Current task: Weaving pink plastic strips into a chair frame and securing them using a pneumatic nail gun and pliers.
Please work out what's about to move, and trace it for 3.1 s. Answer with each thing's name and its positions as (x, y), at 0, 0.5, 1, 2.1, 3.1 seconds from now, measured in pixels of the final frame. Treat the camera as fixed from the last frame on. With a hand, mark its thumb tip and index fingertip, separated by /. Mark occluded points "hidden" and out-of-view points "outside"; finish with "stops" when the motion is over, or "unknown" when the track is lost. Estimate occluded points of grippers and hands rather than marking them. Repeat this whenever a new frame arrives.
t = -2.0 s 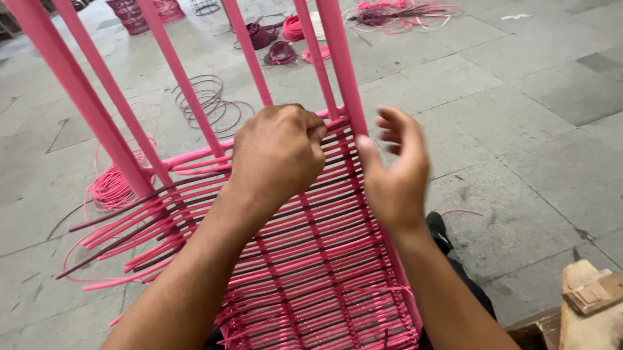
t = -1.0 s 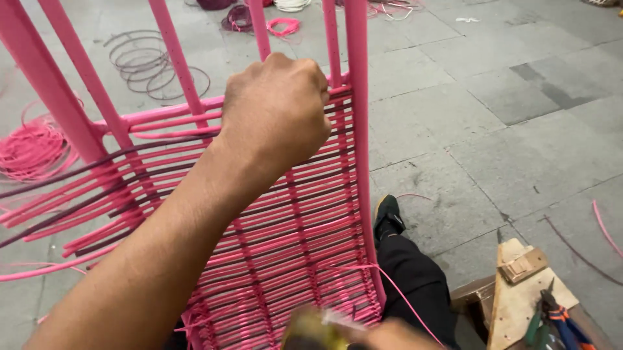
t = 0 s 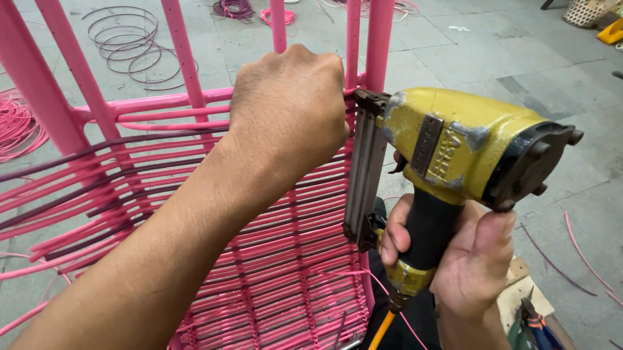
left hand: (331, 112)/(316, 103) (330, 108)/(315, 97) (329, 105)/(315, 98) (333, 102)/(320, 94) (341, 98)/(319, 95)
right hand: (520, 218)/(405, 161) (508, 216)/(403, 166) (510, 212)/(405, 168) (498, 223)/(410, 171) (490, 218)/(440, 132)

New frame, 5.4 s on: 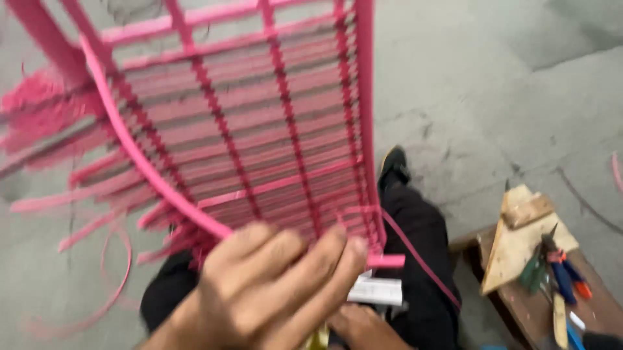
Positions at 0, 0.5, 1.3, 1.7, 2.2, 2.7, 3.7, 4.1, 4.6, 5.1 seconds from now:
orange and blue handled pliers: (557, 258) (557, 258) (466, 240) (398, 227) (321, 245) (309, 249) (612, 277) (562, 308) (568, 311) (568, 311)
bunch of pink and purple plastic strips: (224, 231) (356, 296) (291, 259) (304, 291) (297, 293) (309, 296) (273, 309) (259, 307) (335, 289) (316, 296)
left hand: (338, 273)/(358, 246) (399, 314)/(395, 300) (307, 239)/(318, 245) (300, 248)/(314, 259) (295, 259)/(302, 268) (305, 262)/(311, 269) (281, 308)/(287, 302) (263, 318)/(269, 296) (352, 315)/(356, 283) (331, 315)/(336, 290)

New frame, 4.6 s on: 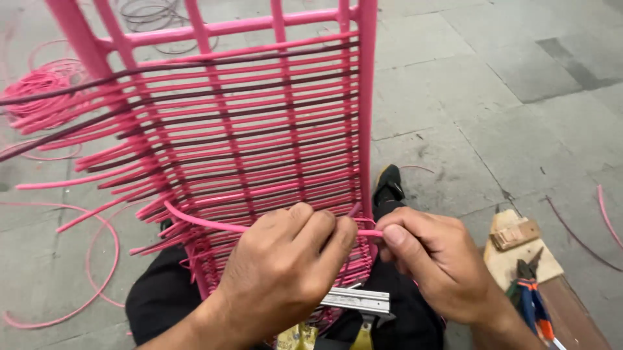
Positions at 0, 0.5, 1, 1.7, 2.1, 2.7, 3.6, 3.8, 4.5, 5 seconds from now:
bunch of pink and purple plastic strips: (321, 231) (304, 236) (316, 255) (299, 141) (287, 100) (306, 85) (304, 67) (310, 52) (305, 25) (291, 21)
left hand: (336, 248)/(342, 219) (317, 247)/(324, 223) (325, 267)/(329, 249) (325, 159)/(347, 127) (306, 105)/(311, 83) (322, 70)/(325, 77) (342, 62)/(334, 64) (340, 46)/(341, 48) (326, 19)/(320, 22) (322, 14)/(314, 16)
right hand: (394, 231)/(379, 235) (377, 235)/(352, 248) (406, 262)/(381, 271) (397, 146)/(379, 149) (368, 110)/(353, 83) (368, 77)/(354, 62) (367, 58)/(359, 52) (367, 50)/(359, 43) (407, 51)/(389, 44) (398, 49)/(382, 43)

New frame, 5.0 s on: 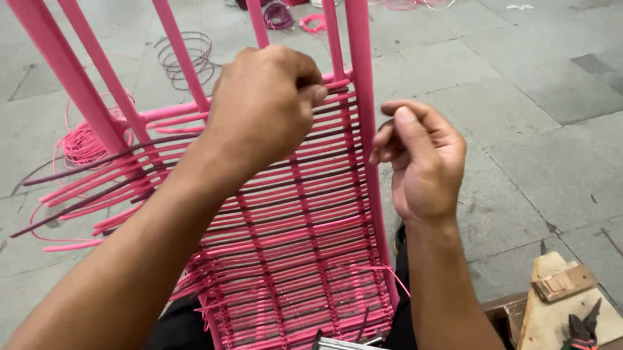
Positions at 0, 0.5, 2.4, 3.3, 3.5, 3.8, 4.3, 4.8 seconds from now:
yellow pneumatic nail gun: (343, 345) hidden outside (437, 159) (428, 156) (430, 155) (423, 156) (424, 155)
bunch of pink and purple plastic strips: (297, 95) (305, 119) (341, 93) (305, 112) (302, 111) (307, 114) stops
left hand: (325, 87)/(319, 87) (328, 116)/(326, 113) (327, 98)/(318, 105) (332, 101)/(326, 92) (336, 100)/(327, 90) (331, 100)/(331, 92) stops
right hand: (403, 111)/(387, 105) (344, 118)/(337, 108) outside/(345, 344) (493, 215)/(416, 169) (485, 210)/(409, 171) (477, 211)/(411, 168) (453, 212)/(406, 168) (466, 212)/(407, 170)

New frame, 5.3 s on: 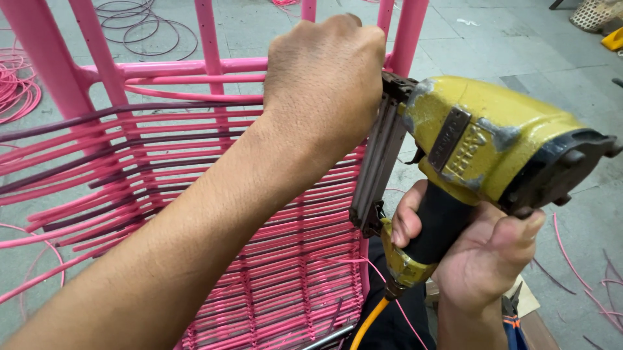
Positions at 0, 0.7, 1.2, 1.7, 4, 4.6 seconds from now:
bunch of pink and purple plastic strips: (321, 88) (323, 87) (326, 87) (327, 88) (243, 113) (280, 98)
left hand: (356, 80)/(353, 68) (361, 79)/(356, 67) (360, 78)/(357, 68) (362, 80)/(361, 68) (256, 116)/(255, 87) (282, 101)/(297, 82)
right hand: (526, 224)/(436, 167) (553, 221)/(432, 167) (529, 223)/(432, 162) (528, 228)/(434, 164) unknown

